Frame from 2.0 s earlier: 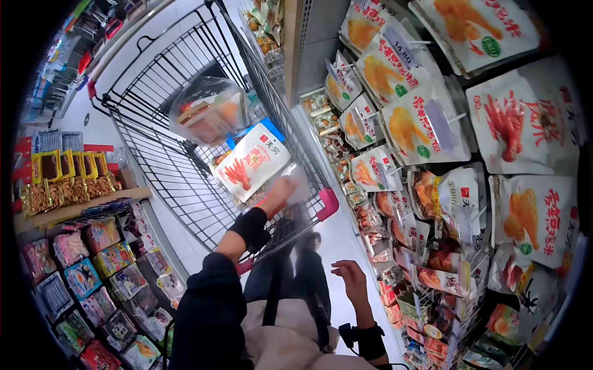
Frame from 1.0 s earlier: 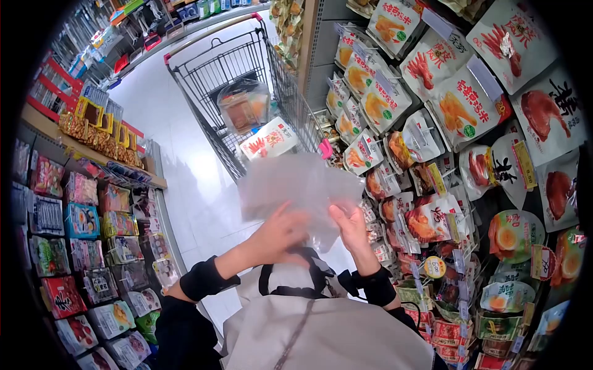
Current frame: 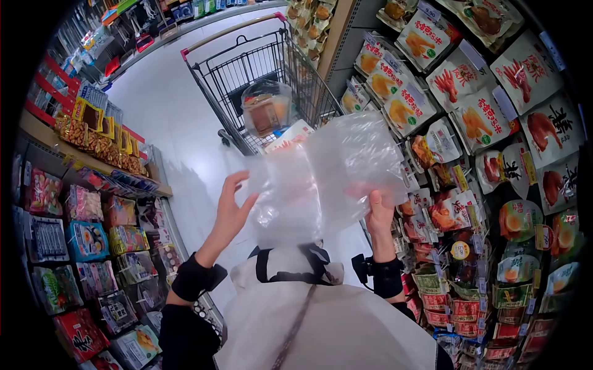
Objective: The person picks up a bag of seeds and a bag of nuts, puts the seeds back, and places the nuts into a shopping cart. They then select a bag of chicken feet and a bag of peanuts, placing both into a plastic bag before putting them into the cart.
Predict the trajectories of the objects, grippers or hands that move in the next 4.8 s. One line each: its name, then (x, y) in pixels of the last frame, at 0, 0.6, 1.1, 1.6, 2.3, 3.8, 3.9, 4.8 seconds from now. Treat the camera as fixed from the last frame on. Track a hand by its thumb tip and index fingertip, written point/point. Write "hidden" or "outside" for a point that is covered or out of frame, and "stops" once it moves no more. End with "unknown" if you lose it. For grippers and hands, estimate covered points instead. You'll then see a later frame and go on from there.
clear plastic bag: (324, 178) (327, 193) (266, 183) (280, 188) (293, 191) (336, 140) (307, 176) (283, 207)
left hand: (257, 195)/(247, 177) (280, 199)/(285, 197) (284, 201)/(280, 200) (257, 180)/(253, 190) (228, 178)/(234, 177) (257, 163)/(248, 137) (284, 187)/(285, 168) (267, 182)/(274, 184)
right hand: (373, 192)/(369, 184) (404, 174)/(392, 172) (277, 226)/(276, 219) (337, 185)/(346, 173) (372, 189)/(364, 181) (416, 196)/(419, 187) (331, 211)/(333, 209) (311, 232)/(326, 205)

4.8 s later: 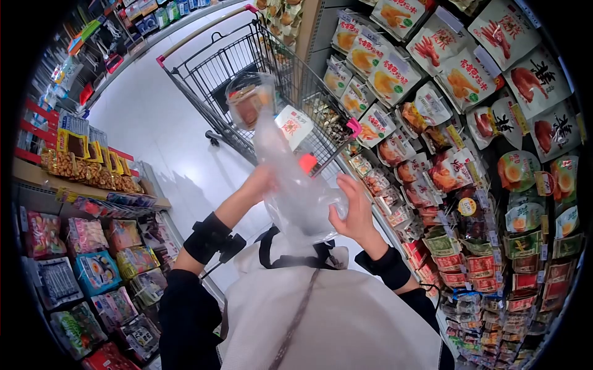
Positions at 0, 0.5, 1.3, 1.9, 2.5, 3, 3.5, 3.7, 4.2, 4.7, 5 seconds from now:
clear plastic bag: (295, 190) (311, 186) (296, 190) (302, 200) (343, 165) (373, 140) (368, 120) (357, 112) (308, 126) (318, 135) (316, 139)
left hand: (272, 168)/(279, 170) (279, 203)/(273, 209) (262, 149)/(264, 158) (287, 170)/(290, 180) (310, 140)/(308, 128) (284, 136)/(279, 132) (276, 118)/(273, 117) (267, 114)/(266, 112) (276, 123)/(274, 116) (283, 128)/(279, 130) (288, 129)/(284, 132)
right hand: (329, 208)/(340, 177) (362, 177)/(362, 161) (338, 192)/(341, 188) (331, 209)/(334, 205) (376, 167)/(375, 180) (399, 147)/(399, 159) (394, 133)/(390, 142) (381, 124)/(374, 131) (324, 137)/(319, 144) (324, 147)/(319, 151) (322, 152)/(320, 155)

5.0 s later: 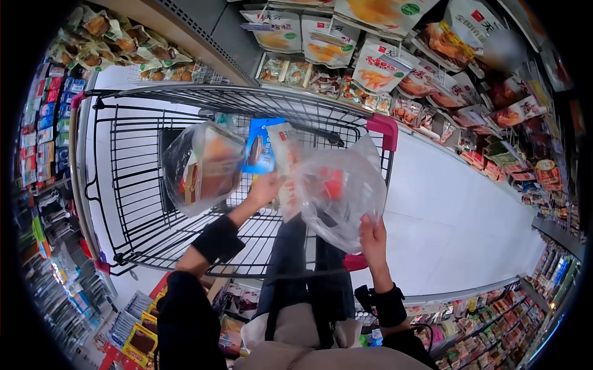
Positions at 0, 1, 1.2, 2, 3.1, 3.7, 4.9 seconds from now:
clear plastic bag: (341, 196) (343, 216) (347, 208) (370, 207) (355, 193) (335, 189) (333, 186)
white and red chicken feet pouch: (289, 169) (311, 204) (298, 192) (346, 197) (335, 183) (325, 188) (320, 184)
left hand: (283, 179)/(281, 184) (285, 244)/(286, 242) (281, 234)/(281, 234) (324, 233)/(338, 209) (291, 173)/(292, 179) (254, 171)/(253, 174) (248, 158)/(232, 146)
right hand: (365, 219)/(362, 219) (354, 197)/(358, 194) (352, 197)/(350, 195) (410, 204)/(405, 216) (407, 200)/(399, 204) (381, 193)/(372, 199) (373, 190)/(365, 196)

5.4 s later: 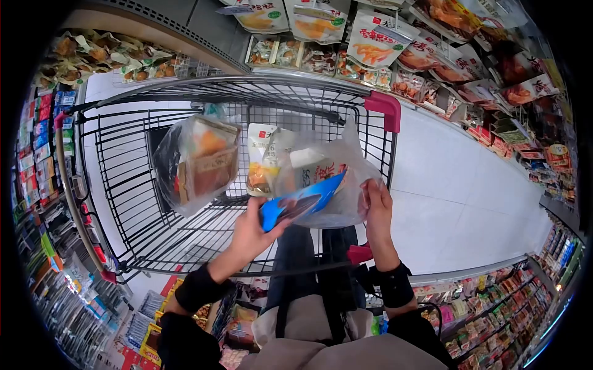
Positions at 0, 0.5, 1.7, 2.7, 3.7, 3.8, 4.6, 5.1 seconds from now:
clear plastic bag: (332, 178) (333, 181) (330, 175) (320, 174) (327, 176) (325, 177) (332, 150) (326, 140)
white and red chicken feet pouch: (315, 168) (312, 179) (308, 171) (301, 164) (302, 165) (304, 164) (308, 130) (311, 102)
blue sunflower seed packet: (302, 201) (337, 186) (328, 177) (324, 171) (318, 164) (317, 164) (326, 124) (315, 118)
white and yellow snack pouch: (266, 159) (266, 159) (256, 143) (300, 213) (322, 174) (319, 174) (321, 150) (324, 143)
left hand: (286, 222)/(264, 201) (269, 175)/(268, 168) (266, 165)/(252, 153) (322, 210)/(313, 188) (289, 150)/(298, 152) (295, 151)/(303, 153) (327, 112)/(336, 102) (295, 166)/(308, 158)
right hand: (373, 181)/(364, 189) (384, 183)/(376, 191) (377, 180)/(370, 189) (355, 187)/(345, 182) (378, 187)/(368, 195) (371, 189)/(367, 198) (356, 174)/(343, 191) (374, 167)/(346, 178)

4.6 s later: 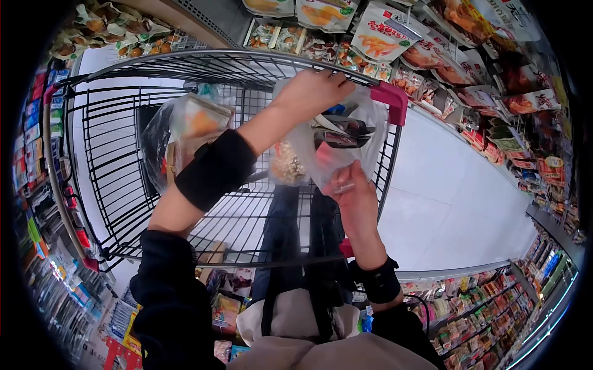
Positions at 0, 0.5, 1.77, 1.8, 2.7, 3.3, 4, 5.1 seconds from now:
clear plastic bag: (335, 137) (332, 125) (322, 129) (322, 128) (339, 132) (356, 150) (341, 139) (324, 135)
white and red chicken feet pouch: (312, 114) (320, 84) (322, 94) (322, 94) (343, 98) (341, 98) (339, 97) hidden
blue sunflower seed packet: (334, 109) (324, 101) (318, 112) (318, 112) (335, 112) hidden hidden (343, 134)
white and yellow snack pouch: (341, 131) (336, 126) (328, 151) (328, 151) (344, 153) (351, 163) (344, 163) (333, 157)
clear packet of nuts: (288, 162) (288, 162) (285, 173) (285, 172) (238, 134) (337, 107) (344, 132) (312, 122)
left hand: (333, 97)/(344, 89) (296, 151)/(310, 144) (282, 159)/(279, 152) (282, 159)/(279, 151) (219, 182)/(200, 157) (312, 127)/(303, 117) (316, 136)/(308, 115) (244, 124)/(249, 120)
right hand: (360, 164)/(345, 181) (381, 158)/(351, 167) (361, 181)/(351, 180) (361, 182)/(352, 180) (364, 189)/(356, 191) (371, 188)/(363, 188) (370, 185)/(360, 189) (357, 184)/(341, 188)

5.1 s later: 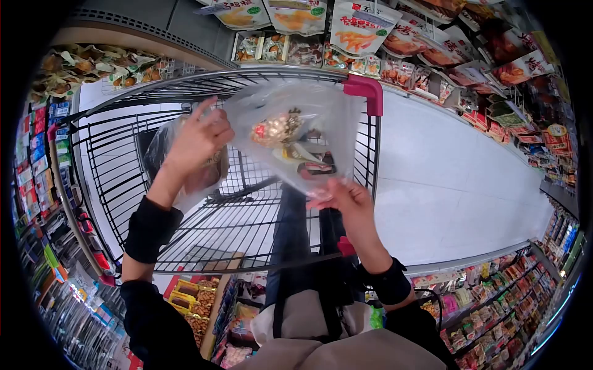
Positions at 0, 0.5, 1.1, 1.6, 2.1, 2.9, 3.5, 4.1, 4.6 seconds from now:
clear plastic bag: (295, 139) (268, 141) (223, 139) (205, 128) (208, 138) (197, 143) (188, 155) (178, 165) (186, 159)
white and red chicken feet pouch: hidden (266, 105) (226, 106) (213, 106) hidden hidden hidden hidden hidden
blue sunflower seed packet: (313, 135) (288, 141) (209, 116) (203, 116) (224, 123) (203, 125) (211, 138) hidden hidden
white and yellow snack pouch: (306, 159) (295, 169) (255, 144) (224, 137) (227, 144) (213, 155) (195, 174) hidden hidden
clear packet of nuts: (276, 129) (259, 146) (212, 139) (193, 133) (195, 135) (189, 132) (196, 134) hidden hidden
left hand: (222, 140)/(226, 135) (218, 171)/(219, 169) (175, 174)/(175, 167) (149, 151)/(152, 141) (159, 153)/(162, 144) (157, 150)/(158, 145) (146, 141)/(147, 135) (139, 154)/(141, 146) (151, 163)/(155, 149)
right hand: (332, 182)/(318, 187) (310, 137)/(332, 125) (288, 97)/(288, 117) (265, 86)/(268, 101) (266, 105)/(264, 116) (257, 153)/(254, 163) (206, 224)/(214, 228) (193, 239)/(197, 240) (206, 209)/(210, 206)

